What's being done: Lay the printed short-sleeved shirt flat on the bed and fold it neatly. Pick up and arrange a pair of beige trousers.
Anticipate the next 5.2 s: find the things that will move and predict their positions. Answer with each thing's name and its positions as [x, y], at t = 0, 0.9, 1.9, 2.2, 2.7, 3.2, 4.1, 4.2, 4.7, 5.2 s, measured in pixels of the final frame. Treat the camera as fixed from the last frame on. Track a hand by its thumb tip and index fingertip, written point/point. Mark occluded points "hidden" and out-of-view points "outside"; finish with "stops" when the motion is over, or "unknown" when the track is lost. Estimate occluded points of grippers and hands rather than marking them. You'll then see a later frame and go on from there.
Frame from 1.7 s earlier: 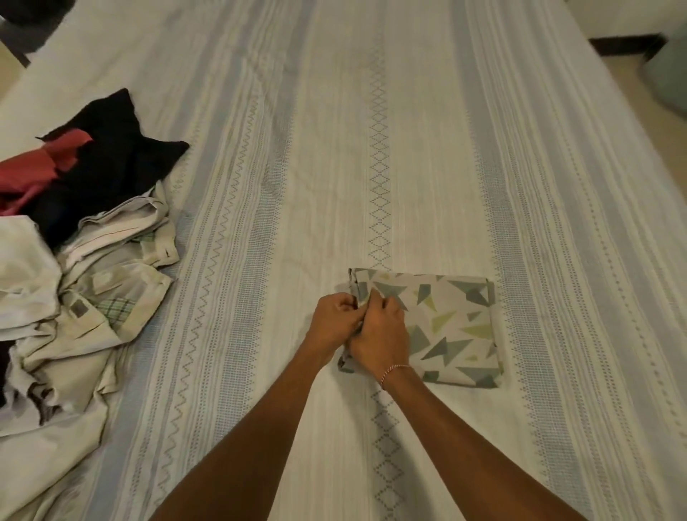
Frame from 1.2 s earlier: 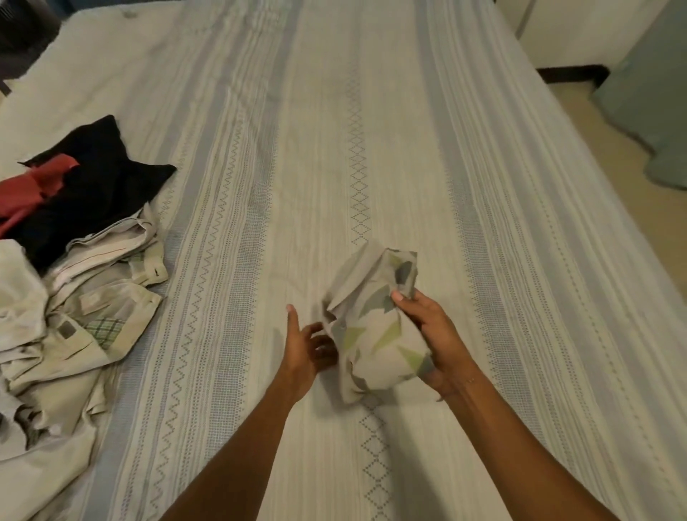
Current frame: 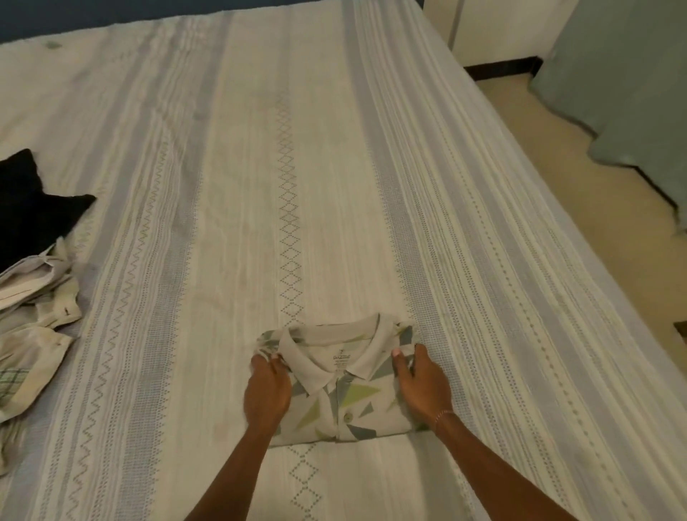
printed short-sleeved polo shirt: [339, 385] [454, 191] [443, 154] [451, 146] stops
beige trousers: [27, 360] [27, 360] [27, 360] [27, 360] [27, 360] [27, 360] [27, 360] [27, 360] [107, 382] [83, 383]
left hand: [272, 359]/[271, 368] [405, 159]/[401, 164] [404, 165]/[388, 167] [417, 180]/[398, 158] [396, 210]/[379, 148] [219, 377]/[193, 271] outside outside outside outside
right hand: [397, 349]/[401, 354] [512, 149]/[514, 161] [479, 158]/[502, 150] [456, 179]/[467, 156] [434, 206]/[441, 146] [290, 345]/[269, 250] outside outside outside outside

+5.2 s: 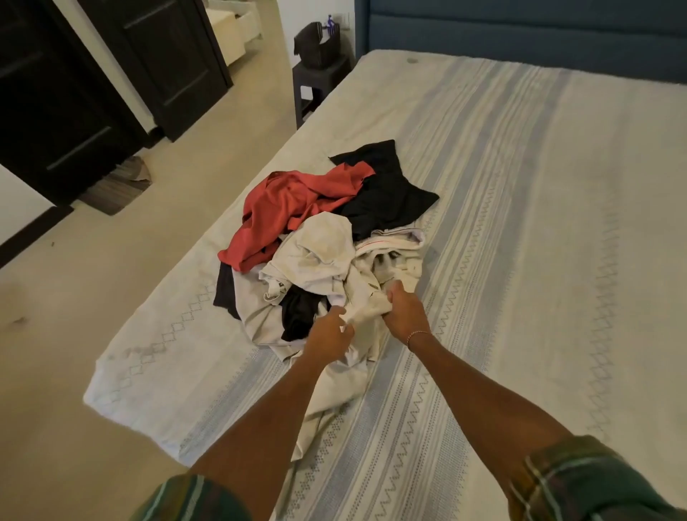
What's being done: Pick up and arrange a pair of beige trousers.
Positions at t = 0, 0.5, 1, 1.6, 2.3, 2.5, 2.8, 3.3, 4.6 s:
beige trousers: [363, 317] [398, 305] [478, 266] [591, 296] [612, 210] [598, 217] [628, 286] [646, 306] outside
left hand: [349, 329]/[341, 316] [429, 261]/[429, 257] outside unknown
right hand: [388, 311]/[390, 302] [449, 253]/[444, 229] outside unknown

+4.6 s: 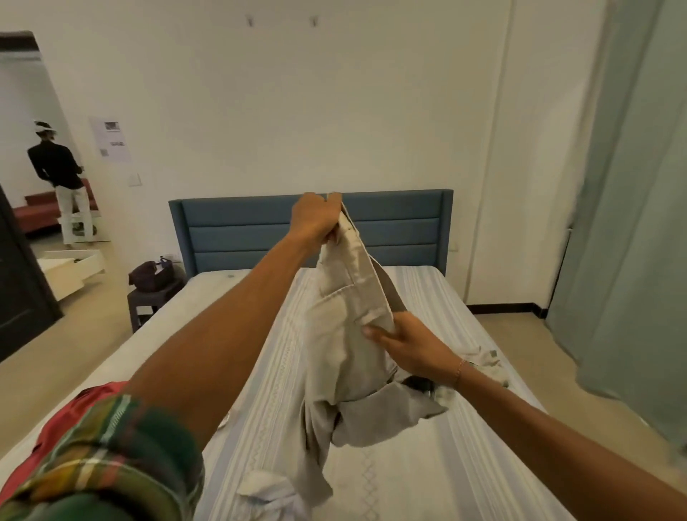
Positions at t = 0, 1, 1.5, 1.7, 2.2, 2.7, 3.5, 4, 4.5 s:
beige trousers: [343, 360] [392, 364] [414, 358] [415, 352] [410, 344] [407, 345] [403, 352] [404, 361] [413, 366]
left hand: [333, 196]/[334, 217] [407, 260]/[395, 272] [399, 245]/[394, 258] [399, 234]/[394, 249] [392, 233]/[397, 249] [406, 270]/[399, 253] [400, 259]/[387, 276] [398, 253]/[398, 272] [402, 262]/[402, 274]
right hand: [363, 326]/[366, 335] [438, 323]/[430, 324] [429, 257]/[423, 251] [422, 254]/[416, 249] [401, 251]/[406, 236] [404, 258]/[406, 242] [408, 258]/[401, 256] [411, 254]/[398, 270] [411, 271]/[411, 270]

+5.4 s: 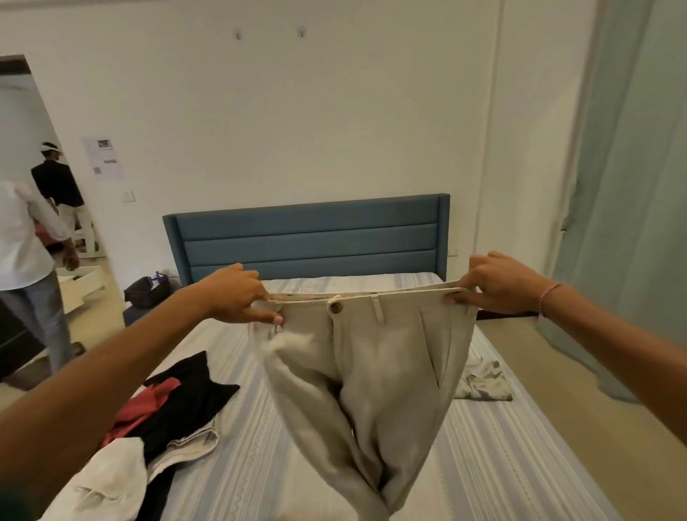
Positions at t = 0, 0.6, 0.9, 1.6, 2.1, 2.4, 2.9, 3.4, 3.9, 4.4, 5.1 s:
beige trousers: [367, 392] [365, 376] [364, 362] [333, 361] [369, 370] [371, 360] [393, 398] [393, 386] [370, 380] [371, 372] [341, 352]
left hand: [287, 319]/[273, 309] [290, 270]/[278, 244] [296, 247]/[261, 268] [327, 233]/[299, 249] [338, 282]/[324, 288] [358, 294]/[348, 249] [386, 345]/[382, 327] [365, 332]/[360, 331] [340, 291]/[332, 292] [324, 279]/[316, 270] [386, 234]/[355, 237]
right hand: [446, 297]/[444, 292] [459, 279]/[452, 252] [455, 275]/[460, 271] [349, 279]/[360, 280] [377, 262]/[382, 270] [387, 255]/[382, 265] [386, 279]/[391, 278] [399, 283]/[407, 284] [401, 291]/[395, 285] [392, 283]/[391, 263] [404, 284]/[398, 319]

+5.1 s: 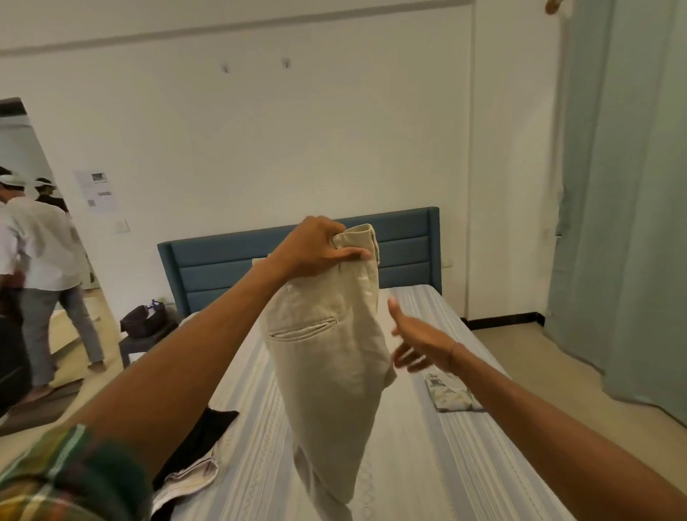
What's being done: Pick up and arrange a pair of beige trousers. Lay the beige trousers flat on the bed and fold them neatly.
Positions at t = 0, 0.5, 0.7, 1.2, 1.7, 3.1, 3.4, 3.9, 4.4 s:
beige trousers: [331, 371] [317, 322] [323, 324] [349, 333] [472, 384] outside outside outside outside
left hand: [368, 252]/[339, 257] [358, 185]/[314, 191] [363, 168]/[310, 167] [356, 105]/[277, 107] [347, 129]/[254, 162] outside outside outside outside
right hand: [391, 299]/[389, 334] [400, 275]/[373, 289] [392, 278]/[361, 293] [416, 252]/[376, 269] [523, 229]/[534, 249] outside outside outside outside

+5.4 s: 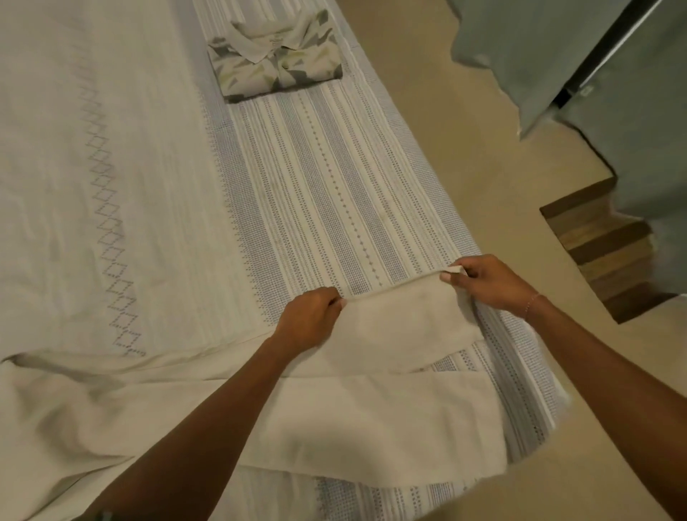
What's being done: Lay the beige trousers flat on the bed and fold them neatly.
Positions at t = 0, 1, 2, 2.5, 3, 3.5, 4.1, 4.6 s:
beige trousers: [215, 403] [197, 416] [190, 383] [209, 385] [162, 406] [146, 428] [154, 425] [189, 408]
left hand: [343, 299]/[333, 311] [281, 366]/[264, 378] [257, 310]/[251, 320] [195, 379]/[193, 380] [57, 490]/[79, 470] outside/[39, 508] [86, 497]/[99, 510] [209, 431]/[217, 442]
right hand: [443, 276]/[463, 289] [371, 407]/[383, 376] [405, 256]/[414, 252] [322, 339]/[325, 340] [205, 411]/[219, 398] [251, 409]/[266, 403] [317, 398]/[319, 403] [440, 316]/[441, 324]

